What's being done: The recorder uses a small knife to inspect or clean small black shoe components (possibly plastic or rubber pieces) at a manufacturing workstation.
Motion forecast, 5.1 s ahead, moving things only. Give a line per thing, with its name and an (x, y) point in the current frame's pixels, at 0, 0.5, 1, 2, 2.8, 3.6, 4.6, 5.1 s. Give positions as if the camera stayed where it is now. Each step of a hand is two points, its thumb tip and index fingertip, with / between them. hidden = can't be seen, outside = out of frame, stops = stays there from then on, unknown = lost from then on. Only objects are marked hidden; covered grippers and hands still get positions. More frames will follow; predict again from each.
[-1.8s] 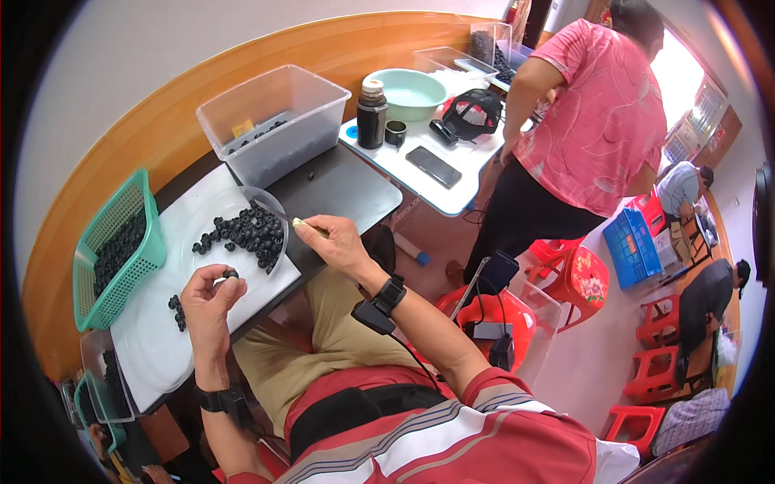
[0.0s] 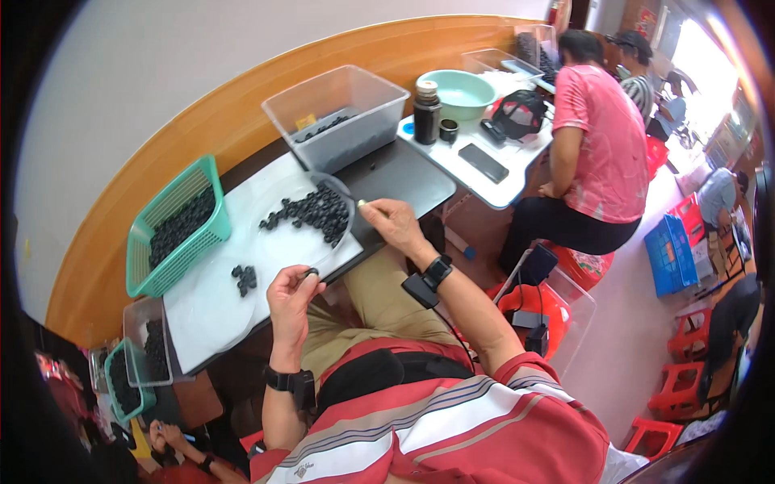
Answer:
small knife with pale yellow handle: (361, 203) (367, 203) (372, 202) (363, 214) (350, 214) (271, 125) (264, 200) (263, 216)
small black round component: (311, 272) (308, 280) (309, 276) (314, 276) (315, 280) (312, 289) (233, 227) (235, 225)
left hand: (312, 277)/(309, 269) (310, 284)/(305, 277) (313, 280)/(308, 274) (317, 280)/(313, 273) (317, 283)/(313, 277) (313, 293)/(308, 286) (229, 237)/(227, 227) (232, 235)/(230, 226)
right hand: (364, 208)/(366, 210) (369, 208)/(371, 209) (367, 213)/(374, 210) (357, 224)/(371, 219) (342, 223)/(352, 219) (266, 139)/(272, 141) (271, 203)/(269, 197) (270, 223)/(268, 211)

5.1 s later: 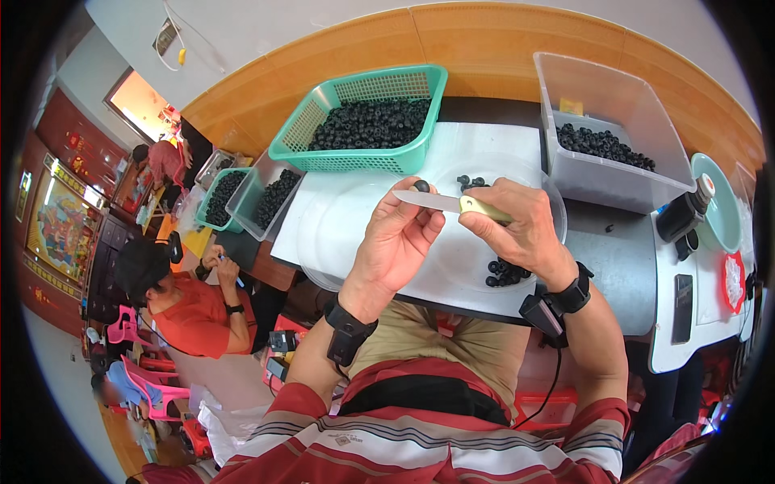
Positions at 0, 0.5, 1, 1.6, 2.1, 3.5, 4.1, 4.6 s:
small knife with pale yellow handle: (463, 204) (463, 203) (484, 174) (498, 162) (499, 158) (489, 169) (485, 177) (482, 181)
small black round component: (421, 186) (419, 190) (418, 208) (375, 213) hidden hidden hidden hidden
left hand: (409, 198)/(415, 181) (408, 203)/(414, 186) (407, 214)/(413, 200) (374, 219)/(374, 207) (414, 205)/(412, 194) (470, 194)/(482, 178) (468, 189)/(472, 183) (460, 187)/(467, 181)
right hand: (464, 222)/(472, 201) (466, 219)/(475, 199) (485, 187)/(488, 179) (495, 172)/(501, 169) (498, 168)/(503, 168) (482, 189)/(482, 177) (482, 199)/(478, 190) (479, 199)/(477, 191)

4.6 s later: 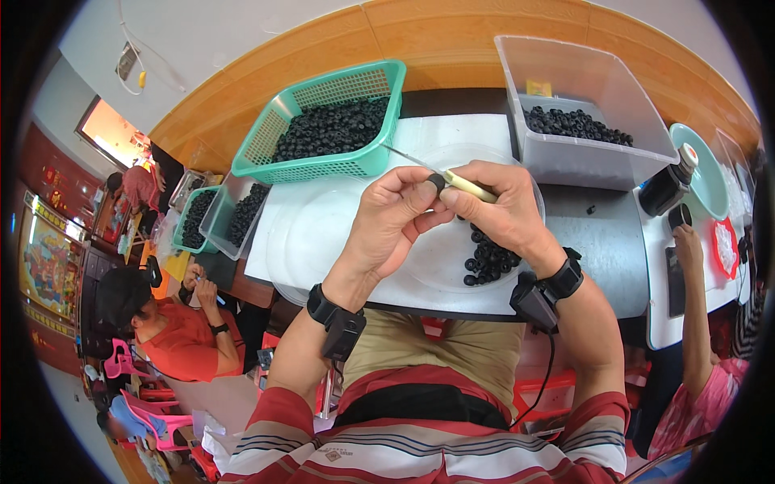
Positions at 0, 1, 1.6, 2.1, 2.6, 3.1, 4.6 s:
small knife with pale yellow handle: (447, 175) (441, 188) (477, 141) (476, 144) (476, 143) (468, 152) (476, 149)
small black round component: (437, 183) (409, 178) (360, 223) hidden hidden hidden hidden
small black round component: hidden hidden (433, 176) (433, 176) (438, 178) (454, 178) (433, 181)
left hand: (424, 185)/(432, 177) (399, 191)/(403, 175) (361, 228)/(358, 217) (403, 199)/(402, 183) (429, 186)/(428, 178) (441, 179)/(447, 170) (411, 182)/(423, 172)
right hand: (445, 196)/(443, 186) (443, 204)/(447, 188) (477, 153)/(477, 155) (477, 153)/(477, 159) (477, 151)/(477, 159) (461, 169)/(464, 164) (472, 163)/(471, 161)

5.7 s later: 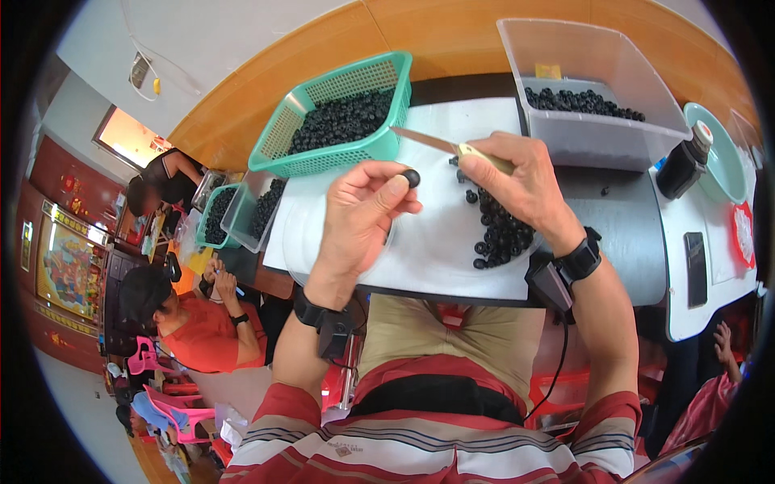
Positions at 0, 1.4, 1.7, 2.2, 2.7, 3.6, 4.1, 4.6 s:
small knife with pale yellow handle: (461, 150) (470, 134) (469, 134) (452, 157) (450, 165) (464, 151) (463, 145) (470, 137)
small black round component: hidden hidden (474, 211) (440, 166) (422, 157) (411, 189) (370, 212) hidden
left hand: (394, 183)/(400, 174) (465, 204)/(471, 196) (465, 214)/(470, 203) (434, 167)/(440, 159) (408, 166)/(416, 154) (398, 194)/(402, 182) (369, 218)/(367, 208) (443, 169)/(445, 153)
right hand: (460, 165)/(465, 158) (470, 146)/(472, 144) (470, 146)/(472, 145) (457, 168)/(460, 164) (453, 180)/(457, 172) (465, 163)/(466, 160) (464, 156)/(468, 159) (473, 148)/(473, 152)

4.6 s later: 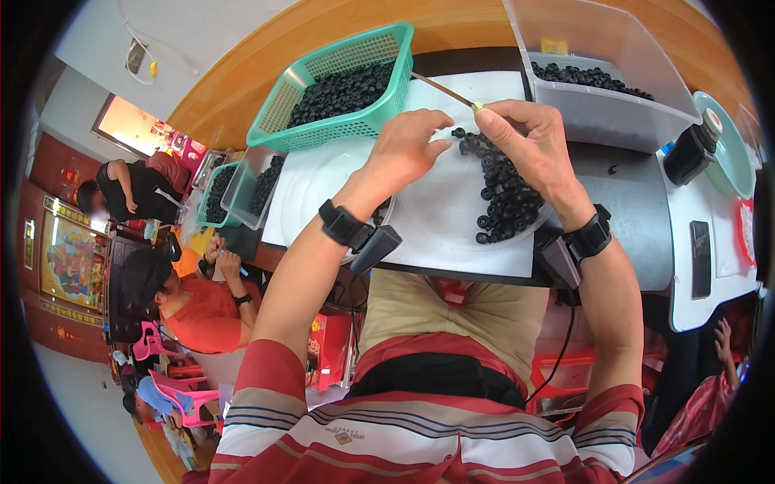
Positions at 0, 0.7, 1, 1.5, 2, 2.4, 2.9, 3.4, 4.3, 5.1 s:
small knife with pale yellow handle: (475, 106) (477, 107) (470, 115) (469, 118) (464, 122) (454, 133) (452, 136) (454, 135) (471, 119) (482, 101)
small black round component: (458, 132) (456, 133) (449, 132) (458, 136) (458, 134) (438, 124) (434, 124) (431, 126) (414, 144) hidden
left hand: (446, 141)/(448, 125) (453, 138)/(454, 131) (437, 134)/(448, 123) (443, 137)/(459, 125) (438, 139)/(456, 127) (418, 129)/(435, 119) (415, 132)/(430, 121) (414, 135)/(427, 122) (397, 147)/(407, 138) (412, 169)/(406, 155)
right hand: (478, 117)/(477, 122) (480, 116)/(481, 121) (469, 129)/(471, 127) (465, 137)/(467, 128) (460, 144)/(461, 133) (457, 150)/(460, 139) (457, 153)/(461, 138) (459, 151)/(463, 139) (469, 135)/(473, 130) (482, 112)/(486, 116)

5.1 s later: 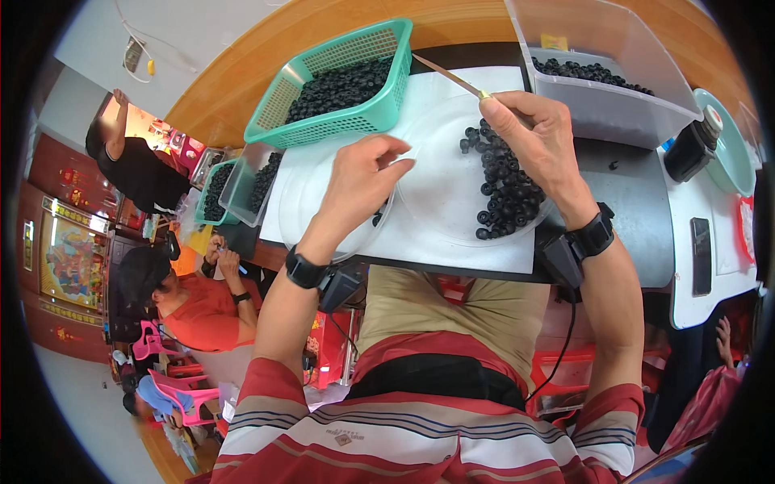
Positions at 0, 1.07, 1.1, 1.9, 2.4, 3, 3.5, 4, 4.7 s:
small knife with pale yellow handle: (482, 96) (471, 114) (470, 116) (458, 129) (456, 144) (457, 141) (483, 105) (483, 102) (492, 95)
small black round component: hidden (436, 128) (435, 127) (429, 133) (413, 125) (412, 130) (384, 148) hidden hidden
left hand: (411, 165)/(404, 151) (430, 134)/(439, 118) (428, 134)/(437, 117) (414, 139)/(424, 124) (401, 138)/(407, 119) (396, 144)/(405, 128) (378, 155)/(378, 143) (374, 171)/(373, 159) (471, 147)/(472, 132)
right hand: (482, 107)/(485, 111) (473, 119)/(476, 121) (471, 124)/(474, 125) (462, 140)/(467, 134) (459, 159)/(461, 146) (461, 156)/(464, 143) (483, 118)/(484, 116) (484, 114)/(487, 116) (496, 105)/(494, 110)

